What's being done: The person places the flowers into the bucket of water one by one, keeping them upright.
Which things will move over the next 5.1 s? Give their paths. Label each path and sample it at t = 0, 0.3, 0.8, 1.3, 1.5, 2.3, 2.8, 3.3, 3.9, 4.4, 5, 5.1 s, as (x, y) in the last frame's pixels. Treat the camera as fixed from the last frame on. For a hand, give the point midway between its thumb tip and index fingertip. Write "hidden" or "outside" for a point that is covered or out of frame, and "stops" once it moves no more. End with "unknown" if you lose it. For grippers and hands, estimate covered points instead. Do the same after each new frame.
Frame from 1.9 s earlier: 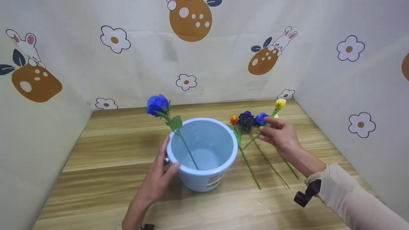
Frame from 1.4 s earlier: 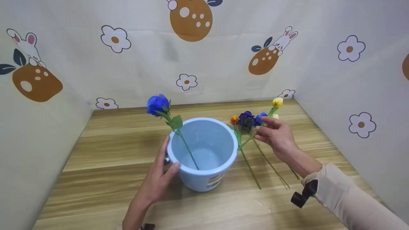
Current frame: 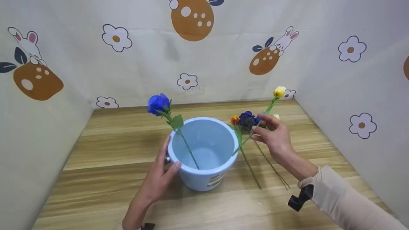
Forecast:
yellow tulip: (265, 114) (265, 113) (263, 110) (257, 107) (255, 106) (244, 105) (241, 104) (235, 103) (226, 104) (220, 106) (212, 108) (211, 108)
right hand: (252, 124) (252, 123) (248, 123) (242, 124) (239, 125) (230, 127) (227, 128) (223, 129) (216, 133) (210, 135) (205, 138) (205, 138)

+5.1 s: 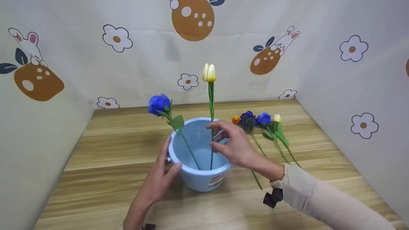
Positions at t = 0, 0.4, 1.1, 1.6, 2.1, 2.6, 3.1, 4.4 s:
yellow tulip: (212, 109) (204, 108) (196, 109) (188, 111) (178, 114) (174, 118) (171, 121) (173, 128)
right hand: (206, 139) (200, 139) (192, 139) (186, 141) (179, 145) (177, 147) (177, 149) (180, 158)

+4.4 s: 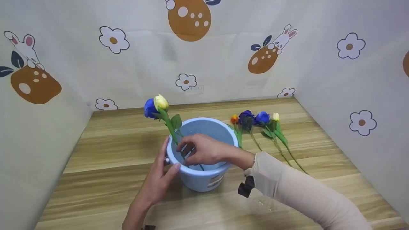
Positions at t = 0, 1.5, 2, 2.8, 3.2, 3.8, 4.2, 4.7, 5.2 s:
right hand: (178, 159) (241, 118) (255, 122) (266, 128) (268, 130) (273, 137) (273, 139) (272, 143) (272, 146)

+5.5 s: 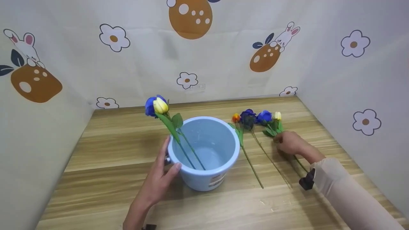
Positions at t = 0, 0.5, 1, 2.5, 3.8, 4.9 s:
bright blue rose: (272, 131) (273, 130) (275, 127) (272, 106) (266, 104) (264, 104)
right hand: (274, 145) (276, 143) (276, 142) (269, 121) (261, 118) (258, 116)

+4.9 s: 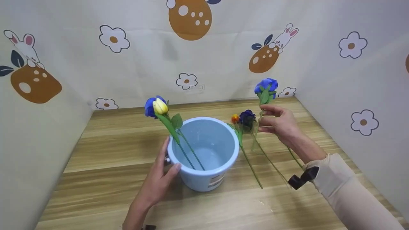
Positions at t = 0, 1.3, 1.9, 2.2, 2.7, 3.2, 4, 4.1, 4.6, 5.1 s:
bright blue rose: (263, 105) (260, 107) (254, 105) (252, 103) (244, 102) (236, 102) (223, 105) (222, 106) (216, 108) (211, 110)
right hand: (257, 117) (252, 116) (246, 115) (244, 116) (235, 118) (228, 122) (216, 128) (215, 128) (212, 131) (207, 133)

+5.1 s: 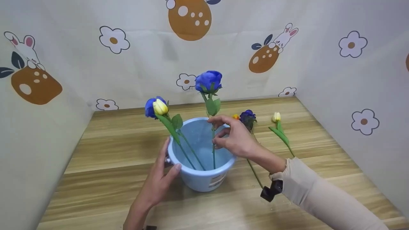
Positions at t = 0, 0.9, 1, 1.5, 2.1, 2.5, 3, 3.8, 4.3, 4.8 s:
bright blue rose: (212, 110) (197, 115) (196, 116) (192, 119) (187, 122) (187, 123) (187, 127) (190, 128) stops
right hand: (207, 133) (197, 139) (195, 140) (193, 142) (190, 145) (189, 147) (190, 152) (201, 142) (223, 124) (244, 121)

